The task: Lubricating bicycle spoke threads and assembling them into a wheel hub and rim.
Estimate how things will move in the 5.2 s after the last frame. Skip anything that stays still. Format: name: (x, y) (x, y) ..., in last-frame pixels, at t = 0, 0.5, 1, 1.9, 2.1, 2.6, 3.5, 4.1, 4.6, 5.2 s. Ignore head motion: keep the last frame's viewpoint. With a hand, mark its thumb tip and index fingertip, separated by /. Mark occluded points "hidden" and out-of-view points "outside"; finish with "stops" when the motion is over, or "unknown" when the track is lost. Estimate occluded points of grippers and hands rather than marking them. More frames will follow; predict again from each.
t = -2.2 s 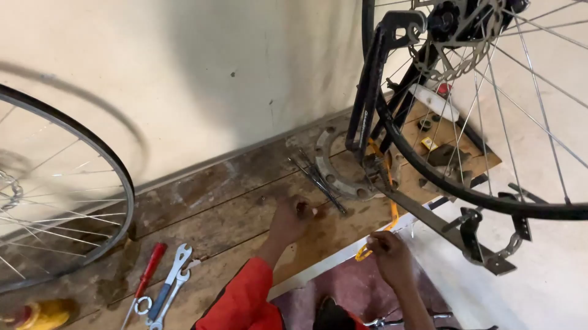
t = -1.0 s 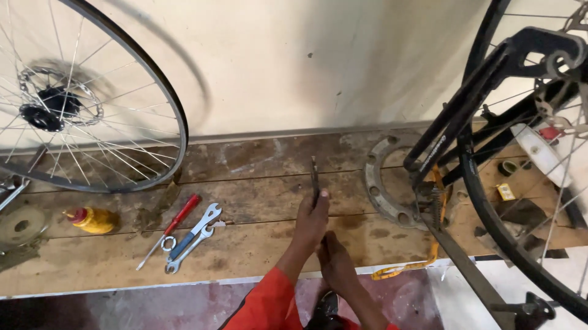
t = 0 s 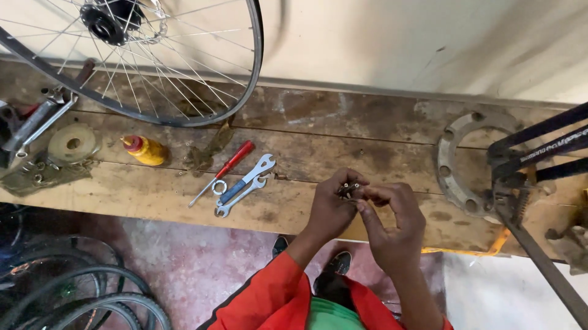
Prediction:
bundle of dark bicycle spokes: (347, 191) (341, 192) (349, 186) (338, 185) (332, 184) (330, 183) (326, 180) (324, 178) (328, 176) (327, 174)
left hand: (358, 198)/(363, 187) (363, 184)/(363, 182) (367, 197)/(366, 180) (361, 190)/(365, 183) (355, 188)/(353, 186) (354, 185)/(359, 177) (355, 188)/(360, 178) (361, 183)/(364, 177) (364, 185)/(369, 173) (364, 189)/(367, 177)
right hand: (361, 202)/(364, 193) (354, 199)/(357, 196) (350, 189)/(360, 188) (351, 185)/(359, 185) (359, 187)/(360, 193) (357, 187)/(363, 194) (361, 183)/(363, 186) (373, 180)/(376, 182) (372, 178)/(383, 183) (371, 179)/(384, 182)

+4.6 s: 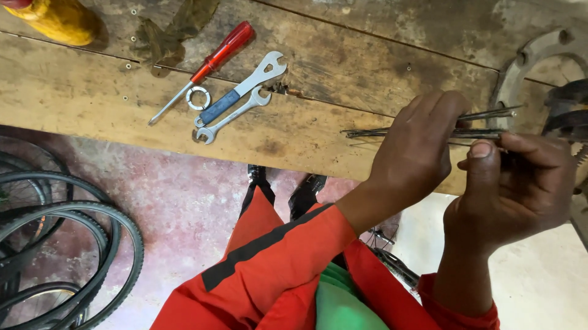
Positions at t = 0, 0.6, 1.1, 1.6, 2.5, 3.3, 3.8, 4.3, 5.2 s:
bundle of dark bicycle spokes: (432, 128) (434, 129) (433, 130) (435, 132) (432, 127) (383, 85) (482, 82) (507, 99) hidden
single dark bicycle spoke: hidden (461, 145) (460, 149) (462, 146) (476, 157) (502, 203) (524, 244) (500, 242) (513, 295)
left hand: (441, 134)/(463, 120) (439, 140)/(460, 126) (446, 135)/(459, 125) (443, 134)/(462, 126) (439, 130)/(439, 119) (375, 57)/(406, 89) (463, 20)/(526, 84) (544, 111)/(554, 161) unknown
right hand: (488, 136)/(503, 146) (482, 135)/(501, 142) (471, 151)/(508, 143) (499, 151)/(514, 152) outside/(564, 172) unknown

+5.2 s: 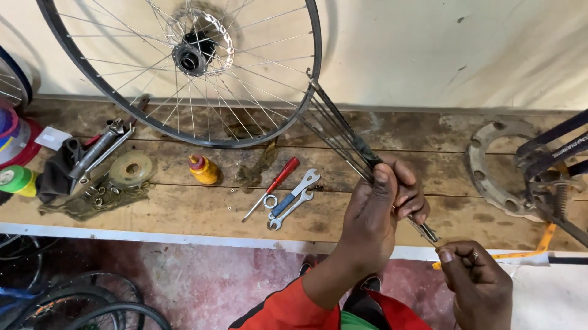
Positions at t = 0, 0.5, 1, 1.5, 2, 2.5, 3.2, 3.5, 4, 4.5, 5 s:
bundle of dark bicycle spokes: (372, 163) (372, 179) (349, 172) (359, 171) (369, 173) (378, 181) (387, 180) (387, 179) (391, 175) (437, 223) (405, 175)
single dark bicycle spoke: (488, 262) (501, 281) (526, 310) (523, 315) (561, 315) (528, 263) (479, 304) (477, 302) (546, 285) outside outside
left hand: (383, 171)/(411, 184) (385, 182)/(402, 123) (356, 163)/(362, 110) (371, 164)/(370, 108) (392, 176)/(385, 112) (414, 187)/(414, 128) (395, 180)/(420, 142) (380, 175)/(408, 139) (410, 181)/(420, 189) (478, 234)/(472, 246) (428, 174)/(438, 195)
right hand: (445, 251)/(441, 257) (459, 269)/(462, 267) (467, 270)/(480, 275) (465, 269)/(478, 272) (507, 284)/(494, 260) (471, 235)/(484, 238) (499, 247)/(495, 257) (501, 244)/(498, 260) outside outside outside

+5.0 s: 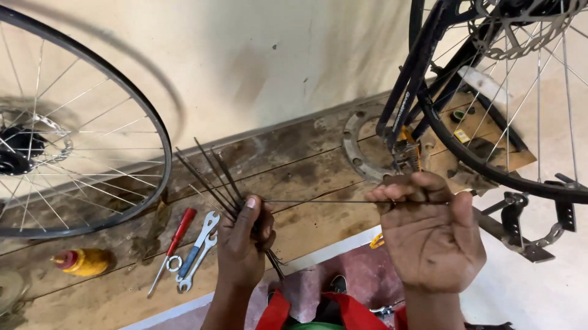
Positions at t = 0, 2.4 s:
right hand: (467, 199)/(417, 179) (391, 197)/(375, 196)

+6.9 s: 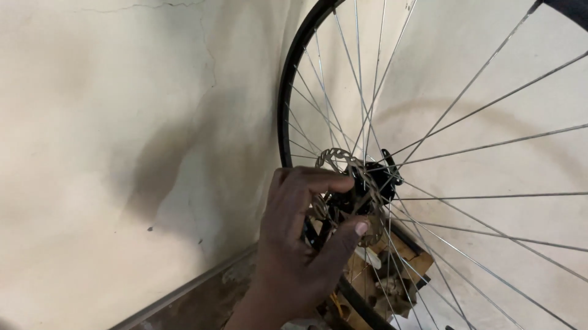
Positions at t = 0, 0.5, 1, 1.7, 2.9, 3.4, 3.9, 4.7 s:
single dark bicycle spoke: hidden hidden (473, 140) (451, 105) (459, 104) (465, 94) (461, 103) (429, 98)
left hand: (361, 218)/(347, 188) (357, 216)/(333, 165) (354, 218)/(329, 168) (298, 235)/(274, 207) unknown

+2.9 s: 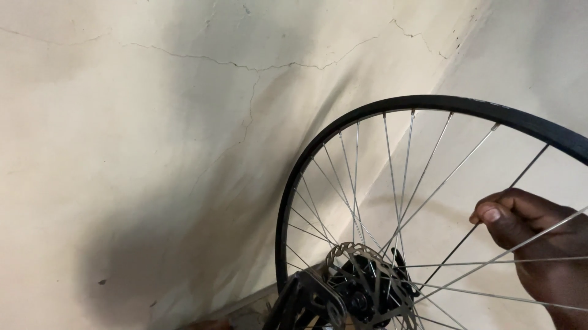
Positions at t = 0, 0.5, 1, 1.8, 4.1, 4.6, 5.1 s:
single dark bicycle spoke: (481, 220) (487, 213) (482, 220) (468, 213) outside outside outside
right hand: (486, 206)/(475, 225) (495, 199)/(485, 216) (497, 202)/(492, 211) (474, 191)/(466, 213) unknown

